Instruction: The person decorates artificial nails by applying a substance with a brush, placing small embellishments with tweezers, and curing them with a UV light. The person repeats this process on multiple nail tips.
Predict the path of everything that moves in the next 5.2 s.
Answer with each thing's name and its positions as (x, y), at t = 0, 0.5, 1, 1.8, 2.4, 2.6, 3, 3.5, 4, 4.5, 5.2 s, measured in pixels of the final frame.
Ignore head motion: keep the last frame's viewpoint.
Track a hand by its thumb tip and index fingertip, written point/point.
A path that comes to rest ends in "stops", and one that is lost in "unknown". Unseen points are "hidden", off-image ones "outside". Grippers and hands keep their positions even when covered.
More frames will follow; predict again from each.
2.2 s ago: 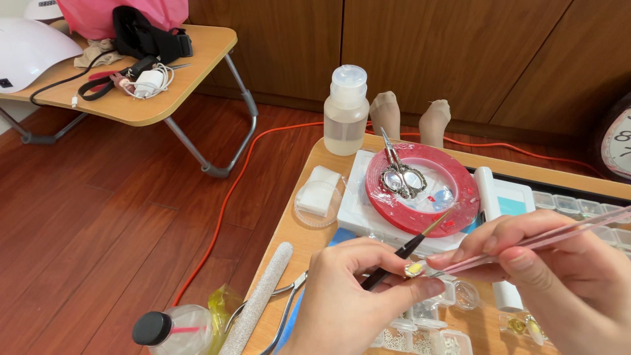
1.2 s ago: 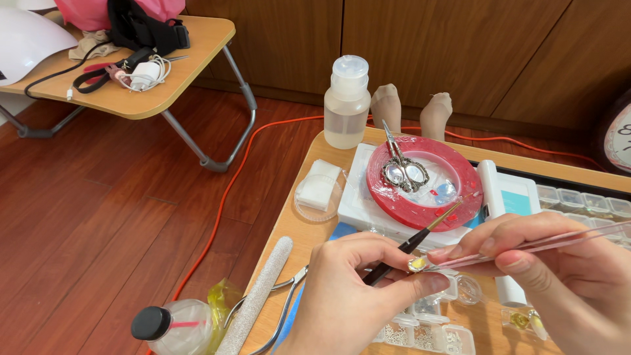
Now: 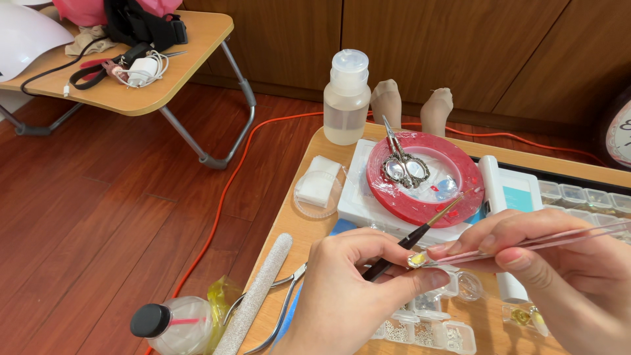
pink tweezers: (532, 245) (534, 223) (534, 223) (531, 232) (528, 248) (528, 248) (527, 247) (527, 246) (528, 247) (528, 248) (530, 238)
right hand: (511, 253)/(483, 250) (515, 234)/(486, 229) (508, 237)/(480, 234) (512, 244)/(483, 234) (521, 258)/(486, 249) (517, 256)/(477, 252) (521, 256)/(491, 248) (524, 253)/(494, 245) (526, 255)/(496, 249) (524, 256)/(494, 248) (524, 246)/(497, 240)

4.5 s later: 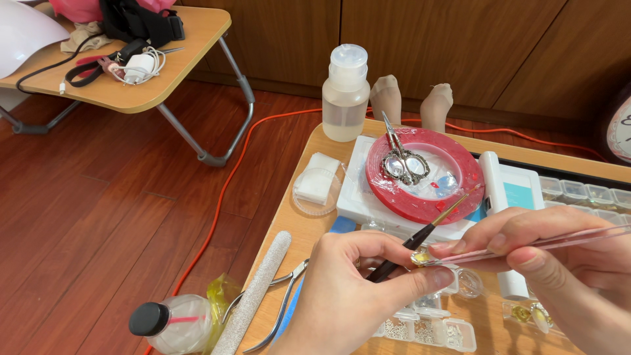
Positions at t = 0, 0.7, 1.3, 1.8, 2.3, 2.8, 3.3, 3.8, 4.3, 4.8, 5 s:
black nail brush with gold tip: (404, 250) (403, 249) (404, 250) (404, 250) (406, 250) (406, 250) (406, 250) (402, 243) (402, 234) stops
pink tweezers: (532, 247) (535, 236) (534, 236) (534, 237) (534, 240) (534, 244) (535, 244) (553, 228) (564, 221) (561, 227) (560, 227)
left hand: (450, 277)/(425, 276) (448, 274)/(424, 275) (449, 277)/(425, 274) (449, 275)/(427, 275) (453, 276)/(428, 275) (452, 277)/(430, 276) (452, 277)/(428, 275) (443, 268)/(425, 267) (411, 259)/(428, 243) (409, 257)/(433, 240) (422, 263)/(435, 244)
right hand: (529, 256)/(497, 247) (528, 244)/(501, 239) (524, 245)/(498, 236) (520, 247)/(493, 241) (529, 249)/(500, 244) (526, 252)/(495, 247) (526, 252)/(495, 247) (533, 243)/(504, 243) (563, 223)/(526, 220) (558, 233)/(524, 226) (555, 234)/(524, 227)

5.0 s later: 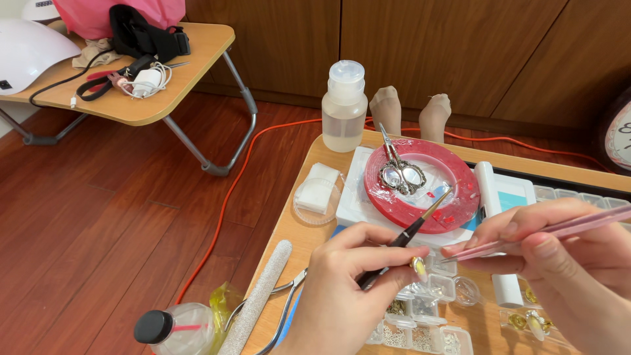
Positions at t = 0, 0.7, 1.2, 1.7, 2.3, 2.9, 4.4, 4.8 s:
yellow artificial nail tip on gold stand: (418, 265) (416, 254) (419, 254) (419, 253) (420, 254) (415, 262) (402, 248) (403, 247)
black nail brush with gold tip: (397, 244) (395, 245) (399, 244) (399, 244) (400, 244) (398, 237) (381, 227) (382, 228)
pink tweezers: (544, 234) (530, 257) (531, 257) (530, 255) (531, 255) (558, 233) (557, 180) (508, 212)
white handheld UV curing pen: (492, 211) (492, 211) (492, 211) (492, 211) (492, 211) (492, 211) (492, 211) (525, 233)
left hand: (416, 269)/(428, 250) (434, 265)/(421, 263) (436, 265)/(423, 268) (437, 266)/(425, 268) (436, 266)/(424, 268) (407, 261)/(424, 244) (394, 249)/(406, 230) (394, 252)/(406, 231)
right hand: (540, 241)/(511, 234) (513, 263)/(484, 255) (515, 262)/(489, 257) (520, 261)/(489, 255) (523, 262)/(496, 256) (579, 226)/(546, 223) (570, 236)/(524, 223) (484, 228)/(508, 248)

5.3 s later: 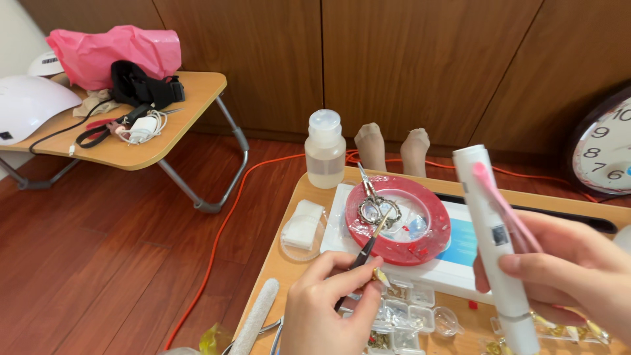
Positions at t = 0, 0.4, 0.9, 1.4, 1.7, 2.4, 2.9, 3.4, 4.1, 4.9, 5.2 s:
yellow artificial nail tip on gold stand: (380, 276) (382, 255) (390, 241) (389, 244) (384, 241) (389, 243) (388, 244) (391, 246) (387, 244) stops
black nail brush with gold tip: (359, 261) (364, 242) (372, 229) (370, 233) (366, 231) (371, 231) (370, 232) (374, 234) (371, 234) stops
pink tweezers: (516, 225) (498, 211) (496, 205) (542, 151) (527, 151) (558, 147) (587, 139) (574, 164) (562, 172) (569, 169) (567, 169)
white handheld UV curing pen: (498, 248) (489, 231) (509, 225) (515, 167) (479, 165) (510, 151) (525, 179) (519, 171) (505, 181) stops
left hand: (372, 280)/(384, 257) (380, 262)/(386, 256) (385, 247)/(395, 236) (381, 251)/(389, 235) (378, 249)/(385, 235) (384, 252)/(389, 235) (383, 252)/(388, 237) (389, 257)/(392, 242) (386, 255)/(391, 242) (384, 254)/(386, 240) (383, 253)/(384, 239)
right hand: (501, 261)/(480, 260) (457, 250)/(450, 226) (468, 213)/(453, 222) (484, 171)/(494, 172) (463, 160)/(462, 164) (488, 157)/(481, 153) (524, 147)/(511, 153) (509, 149)/(506, 151) (502, 159)/(497, 162) stops

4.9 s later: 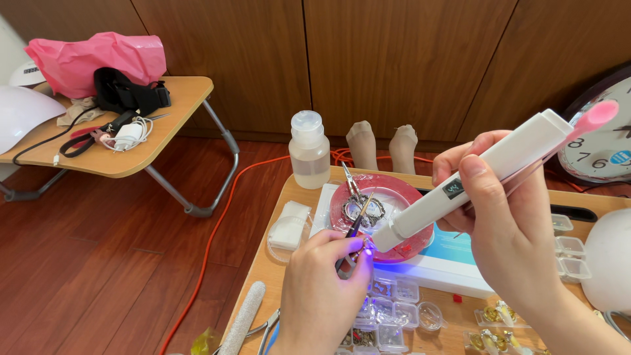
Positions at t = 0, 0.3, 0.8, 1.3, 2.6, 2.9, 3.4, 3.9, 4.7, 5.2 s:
yellow artificial nail tip on gold stand: (367, 246) (368, 245) (365, 244) (368, 245) (370, 249) (375, 256) (373, 253) (374, 252) stops
pink tweezers: (532, 166) (530, 166) (537, 167) (538, 164) (541, 142) (475, 168) (444, 203) (461, 197) (458, 222) (458, 222)
white handheld UV curing pen: hidden hidden hidden hidden (466, 187) (462, 230) (454, 257) (438, 285) stops
left hand: (366, 255)/(368, 240) (364, 253)/(367, 239) (365, 253)/(365, 241) (368, 255)/(371, 242) (364, 253)/(371, 238) (369, 257)/(378, 243) (366, 256)/(375, 244) (365, 256)/(374, 242) (374, 254)/(383, 238) (374, 250)/(382, 241)
right hand: (471, 157)/(468, 162) (468, 159)/(468, 160) (473, 155)/(473, 162) (474, 155)/(476, 160) (489, 139)/(493, 132) (442, 185)/(489, 154) (432, 206)/(470, 214) (469, 203)/(466, 219) (444, 222)/(419, 191) (397, 223)/(354, 212)

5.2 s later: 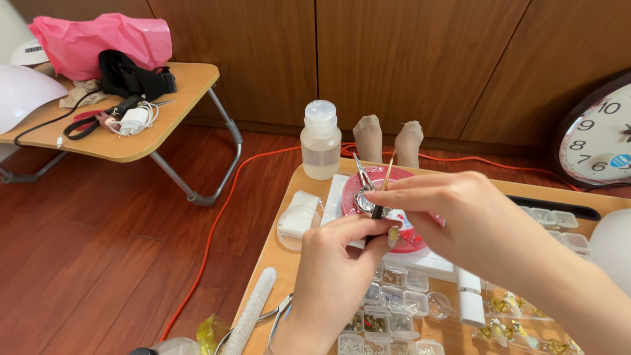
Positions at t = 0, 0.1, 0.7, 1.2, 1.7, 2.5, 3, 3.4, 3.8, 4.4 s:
yellow artificial nail tip on gold stand: (393, 236) (398, 239) (388, 217) (385, 227) (397, 244) (397, 244) (398, 241) (403, 249) (403, 254) (407, 256)
black nail brush with gold tip: (376, 216) (381, 211) (522, 206) (522, 213) (478, 256) (492, 250) (495, 251) (532, 216) (523, 261) (514, 286)
left hand: (390, 237)/(398, 228) (398, 240)/(404, 236) (407, 226)/(399, 213) (397, 240)/(389, 222) (390, 249)/(396, 242) (387, 249)/(396, 239) (389, 249)/(397, 238) (396, 257)/(400, 250) (402, 259)/(401, 255) (407, 264)/(403, 263)
right hand: (414, 212)/(372, 200) (401, 209)/(375, 199) (484, 206)/(450, 213) (478, 229)/(457, 247) (443, 279)/(459, 287) (466, 276)/(469, 280) (457, 276)/(466, 283) (503, 217)/(477, 212) (449, 243)/(460, 240) (438, 260)/(475, 283)

